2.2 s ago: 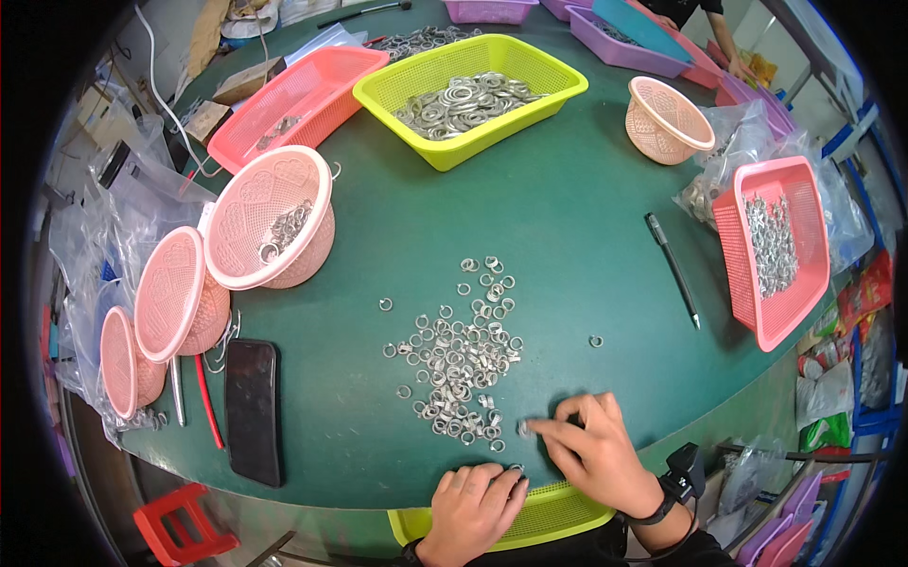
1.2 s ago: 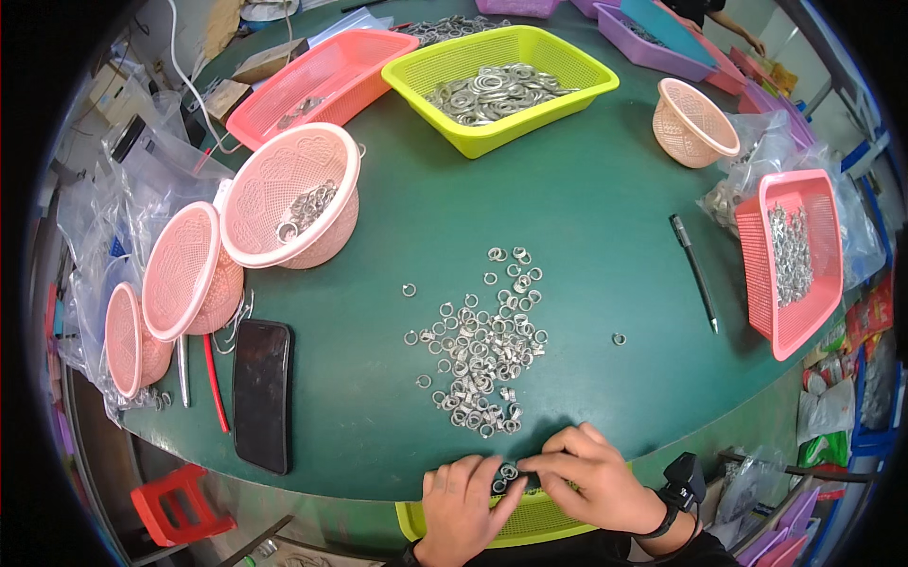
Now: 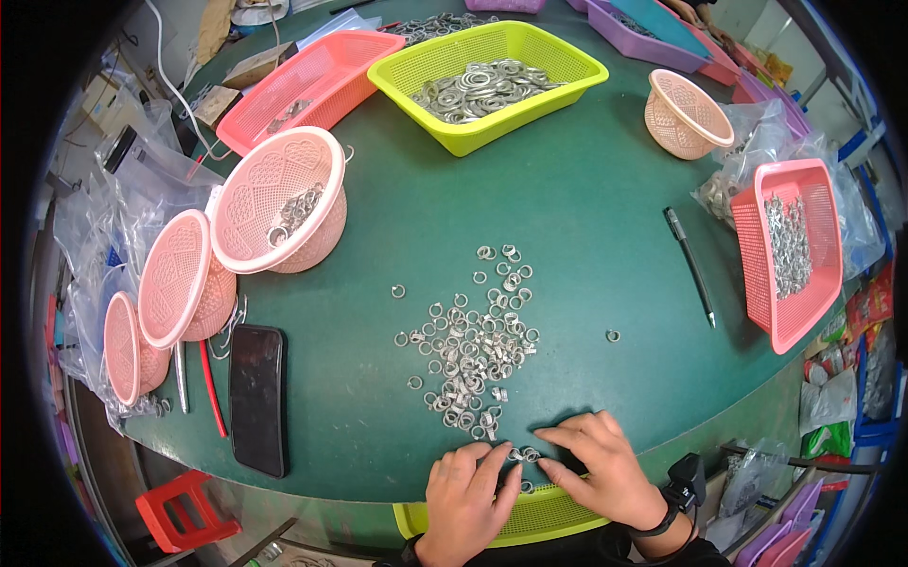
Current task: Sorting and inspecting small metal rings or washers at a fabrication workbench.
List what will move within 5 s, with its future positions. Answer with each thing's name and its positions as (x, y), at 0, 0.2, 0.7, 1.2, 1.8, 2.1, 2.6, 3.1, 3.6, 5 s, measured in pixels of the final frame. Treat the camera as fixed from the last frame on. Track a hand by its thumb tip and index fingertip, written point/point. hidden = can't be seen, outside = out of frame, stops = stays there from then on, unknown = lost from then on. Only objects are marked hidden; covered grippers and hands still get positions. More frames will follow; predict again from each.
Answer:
small cluster of metal rings: (490, 420) (490, 420) (490, 420) (490, 420) (490, 420) (490, 420) (490, 420) (490, 420) (495, 419) (541, 445)
left hand: (514, 472)/(508, 452) (513, 471)/(507, 454) (516, 472)/(515, 456) (515, 473)/(512, 463) (518, 472)/(512, 458) (515, 473)/(511, 460) (517, 471)/(516, 455) (535, 485)/(527, 450) (541, 503)/(542, 487) (521, 464)/(528, 442)
right hand: (544, 465)/(539, 437) (536, 467)/(529, 445) (546, 462)/(540, 445) (552, 458)/(544, 443) (541, 465)/(536, 449) (541, 465)/(539, 447) (540, 466)/(540, 448) (548, 480)/(540, 461) (508, 440)/(498, 420) (562, 453)/(565, 434)

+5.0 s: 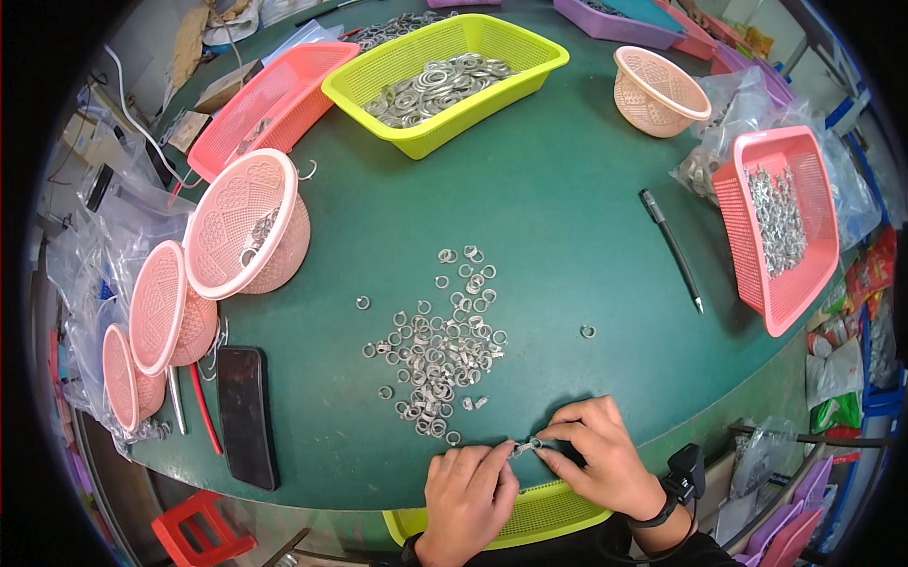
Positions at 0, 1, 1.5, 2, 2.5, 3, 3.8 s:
small cluster of metal rings: (525, 447) (510, 476) hidden hidden hidden hidden hidden
left hand: (504, 467)/(508, 446) (517, 477)/(508, 464) (523, 500)/(505, 475) (497, 484)/(484, 468) (488, 483)/(475, 465) (489, 479)/(476, 460) (522, 481)/(510, 465)
right hand: (545, 455)/(546, 436) (535, 477)/(528, 462) (517, 482)/(507, 466) (515, 485)/(481, 465) (475, 443)/(445, 429) (541, 450)/(530, 428) (541, 469)/(525, 450)

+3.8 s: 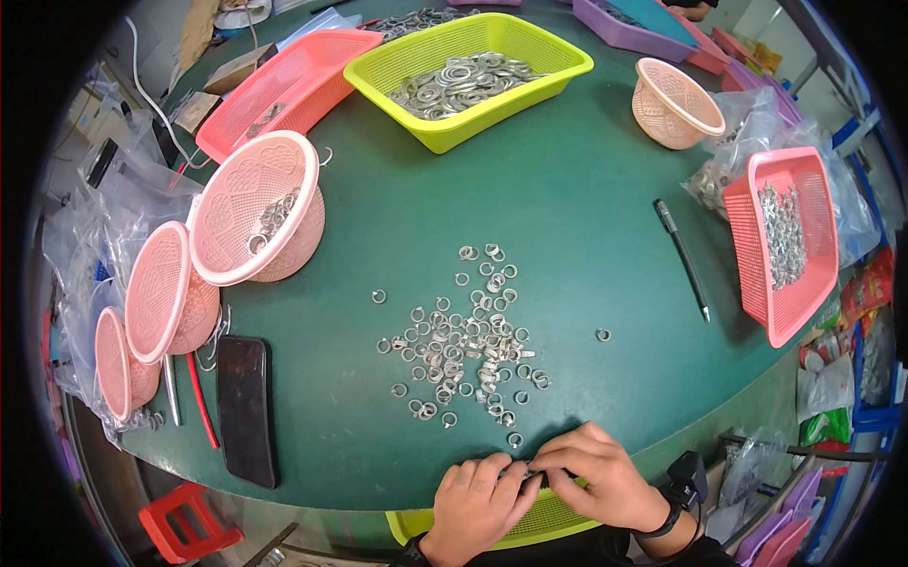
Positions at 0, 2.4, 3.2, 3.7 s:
pile of small metal rings: (463, 347) (435, 345) (470, 343) (470, 343)
left hand: (527, 482)/(517, 466) (493, 459)/(482, 450) (507, 458)/(500, 443) (518, 437)/(507, 429)
right hand: (548, 471)/(535, 451) (425, 370)/(411, 329) (542, 303)/(552, 267) (447, 278)/(434, 248)

